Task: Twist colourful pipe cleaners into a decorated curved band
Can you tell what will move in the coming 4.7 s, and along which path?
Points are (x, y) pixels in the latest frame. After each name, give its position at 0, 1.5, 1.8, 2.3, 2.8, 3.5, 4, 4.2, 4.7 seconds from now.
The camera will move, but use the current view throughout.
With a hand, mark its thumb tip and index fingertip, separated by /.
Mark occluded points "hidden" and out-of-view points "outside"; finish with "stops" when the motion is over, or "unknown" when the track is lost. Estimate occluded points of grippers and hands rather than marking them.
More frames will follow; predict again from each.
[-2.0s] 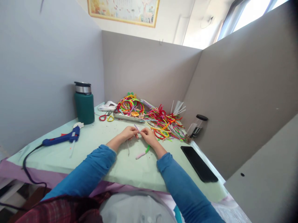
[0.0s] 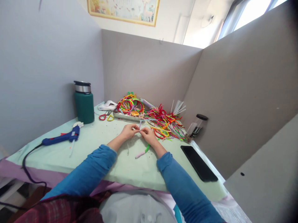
left hand: (140, 131)/(139, 131) (140, 131)/(140, 131) (139, 131)/(139, 132) (139, 131)/(139, 132) (140, 131)/(139, 131) (140, 131)/(139, 132) (139, 132)/(137, 135) stops

